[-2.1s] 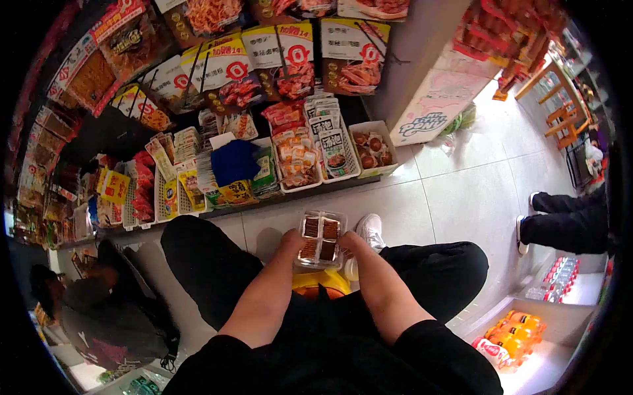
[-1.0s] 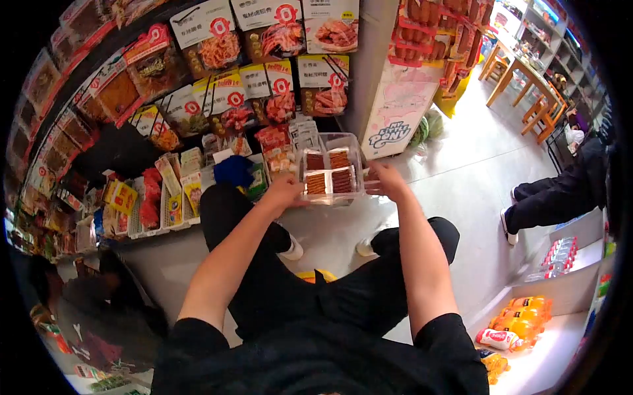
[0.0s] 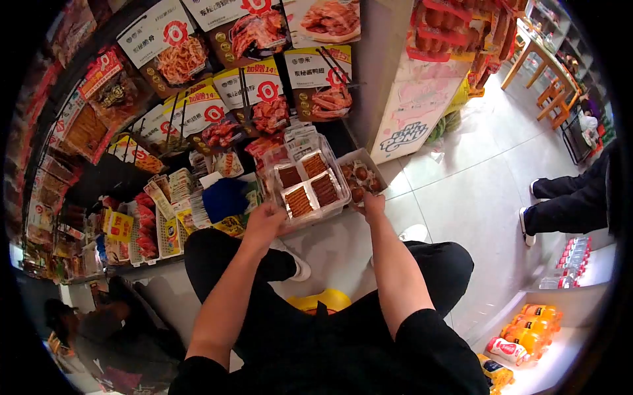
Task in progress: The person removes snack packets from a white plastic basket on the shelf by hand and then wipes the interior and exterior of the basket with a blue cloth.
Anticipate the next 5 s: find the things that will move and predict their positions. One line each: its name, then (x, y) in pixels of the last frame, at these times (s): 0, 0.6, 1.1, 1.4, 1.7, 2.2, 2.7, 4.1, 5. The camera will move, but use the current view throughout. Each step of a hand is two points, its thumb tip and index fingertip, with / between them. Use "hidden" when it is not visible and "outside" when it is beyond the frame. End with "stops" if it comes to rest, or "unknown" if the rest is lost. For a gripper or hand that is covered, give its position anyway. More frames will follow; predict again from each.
clear plastic tub of brown snack sticks: (305, 184) (350, 158) (349, 144) (353, 146) (348, 145) (346, 141) (341, 139) stops
small cardboard box of braised eggs: (361, 177) (381, 199) (385, 197) (383, 195) (384, 194) (383, 195) (378, 191) (355, 171) (353, 168)
left hand: (284, 213)/(282, 214) (333, 162)/(331, 163) (336, 143)/(333, 147) (333, 145)/(333, 151) (332, 146)/(329, 150) (328, 137)/(322, 140) (326, 139)/(318, 145) (330, 152)/(338, 143) (338, 208)/(338, 206)
right hand: (364, 190)/(371, 187) (386, 215)/(387, 212) (389, 211)/(390, 210) (387, 210)/(390, 212) (388, 211)/(389, 210) (388, 211)/(390, 213) (384, 209)/(387, 210) (360, 186)/(364, 190) (356, 193)/(352, 197)

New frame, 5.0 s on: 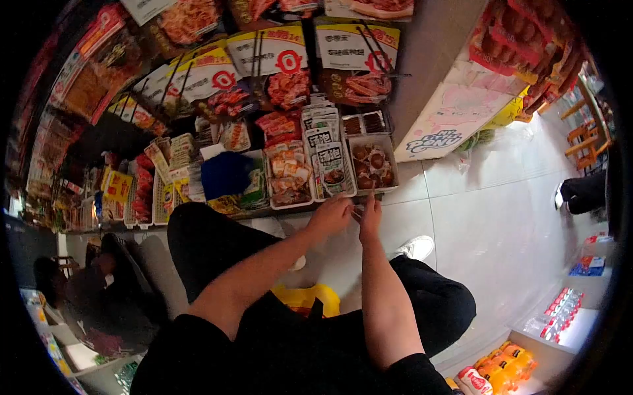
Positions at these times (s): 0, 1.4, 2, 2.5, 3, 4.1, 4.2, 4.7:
bunch of white-green snack packets: (332, 166) (332, 166) (332, 166) (332, 166) (331, 179) (332, 188) stops
left hand: (347, 209)/(347, 206) (313, 262)/(312, 261) (254, 223)/(254, 220) (264, 197)/(263, 194) (246, 196)/(247, 193) (281, 197)/(280, 192) (291, 195)/(292, 191) (290, 193)/(289, 190)
right hand: (370, 194)/(365, 197) (336, 208)/(336, 207) (361, 159)/(370, 166) (343, 168)/(342, 155) (338, 166)/(337, 156) (342, 182)/(335, 173) (338, 180)/(332, 169) (334, 175)/(334, 169)

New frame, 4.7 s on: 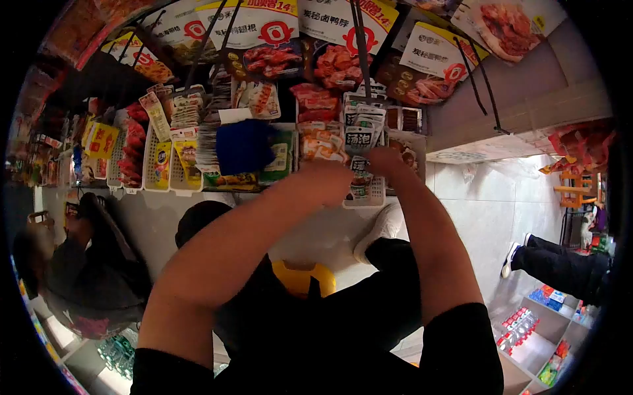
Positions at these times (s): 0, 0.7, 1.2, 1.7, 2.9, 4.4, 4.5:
bunch of white-green snack packets: (361, 177) (359, 181) (361, 182) (360, 154) (376, 160) (309, 185) (311, 183)
left hand: (338, 192)/(334, 186) (289, 208)/(284, 200) (304, 211)/(298, 201) (306, 208)/(302, 200) (329, 168)/(321, 145) (312, 194)/(315, 186) (314, 193)/(317, 186)
right hand: (370, 169)/(368, 161) (375, 193)/(378, 186) (377, 180)/(378, 173) (370, 155)/(371, 144) (403, 147)/(405, 144) (319, 180)/(314, 174) (320, 180)/(315, 174)

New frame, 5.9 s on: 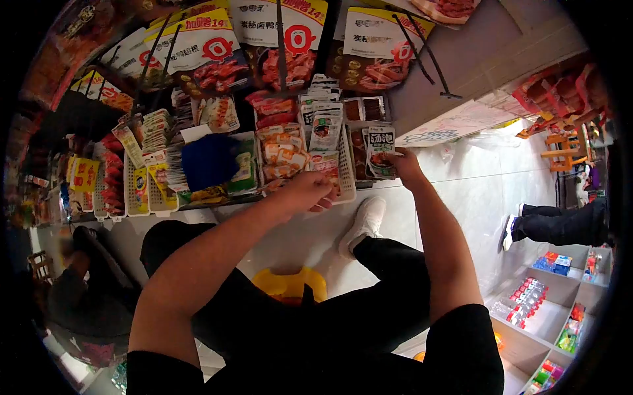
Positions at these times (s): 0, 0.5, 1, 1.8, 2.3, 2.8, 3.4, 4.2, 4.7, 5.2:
red and orange snack packet: (325, 170) (325, 170) (325, 170) (329, 180) (300, 203) (276, 177) (273, 170) (151, 175) (162, 199) (161, 200)
left hand: (332, 187)/(332, 193) (308, 194)/(309, 199) (297, 196)/(299, 201) (286, 196)/(288, 199) (302, 210)/(303, 200) (276, 182)/(281, 180) (269, 176)/(273, 174) (149, 184)/(149, 181) (162, 207)/(163, 206) (163, 208)/(165, 208)
right hand: (389, 155)/(388, 152) (384, 150)/(387, 143) (319, 166)/(315, 154) (334, 161)/(331, 155) (300, 174)/(303, 164) (285, 165)/(293, 165) (279, 162)/(283, 159) (217, 170)/(224, 170) (215, 182)/(218, 183) (216, 188)/(221, 189)

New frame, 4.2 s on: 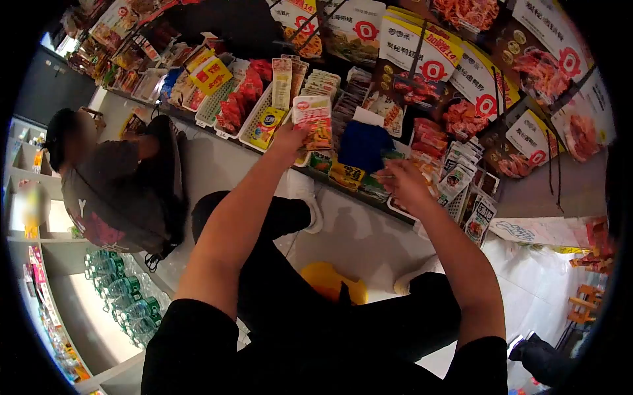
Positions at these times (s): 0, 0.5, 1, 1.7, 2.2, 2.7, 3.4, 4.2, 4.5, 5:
red and orange snack packet: (313, 122) (291, 148) (291, 148) (297, 151) stops
bunch of white-green snack packets: (454, 183) (454, 183) (454, 183) (454, 183) (458, 184) (455, 185) (449, 194) (451, 229) (466, 224) (491, 204)
left hand: (308, 128)/(303, 125) (287, 155)/(287, 154) (288, 156)/(288, 158) (424, 164)/(424, 159) (455, 189)/(453, 180) (457, 184)/(455, 174) (457, 183)/(454, 181) (441, 234)/(438, 234) (458, 233)/(452, 234) (476, 214)/(474, 218)
right hand: (390, 161)/(388, 164) (378, 169)/(376, 171) (373, 174)/(373, 177) (427, 191)/(427, 193) (470, 198)/(472, 196) (460, 192)/(465, 190) (462, 191)/(464, 190) (455, 243)/(450, 240) (465, 239)/(464, 234) (491, 214)/(489, 212)

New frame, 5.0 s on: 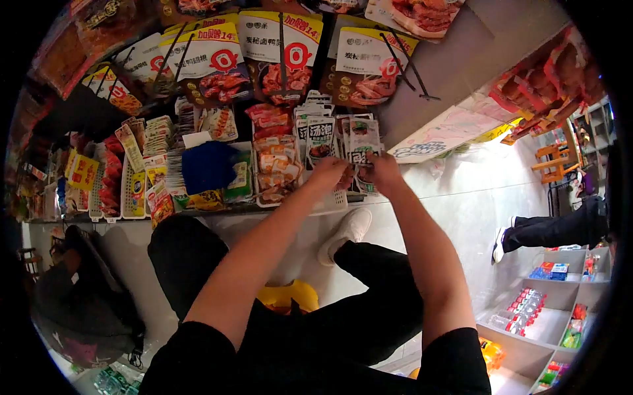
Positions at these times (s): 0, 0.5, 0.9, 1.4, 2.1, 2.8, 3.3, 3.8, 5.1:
bunch of white-green snack packets: (363, 143) (362, 126) (360, 122) (360, 122) (360, 122) (360, 122) hidden hidden hidden
bunch of white-green snack packets: (320, 141) (320, 141) (320, 141) (321, 137) (321, 140) (330, 156) (361, 131) (354, 120) (356, 120)
white-green snack packets: hidden hidden hidden hidden hidden hidden (311, 142) (311, 142) (317, 153)
left hand: (348, 163)/(350, 167) (337, 169)/(341, 174) (330, 173)/(334, 178) (315, 154)/(314, 149) (313, 142)/(311, 136) (317, 151)/(315, 157) (343, 162)/(346, 167) (342, 135)/(343, 136) (308, 150)/(305, 139)
right hand: (368, 153)/(366, 152) (366, 121)/(368, 124) (374, 137)/(379, 137) (332, 148)/(335, 145) (316, 149)/(327, 141) (343, 157)/(341, 158) (371, 135)/(369, 140) (359, 118)/(359, 120) (324, 142)/(325, 134)

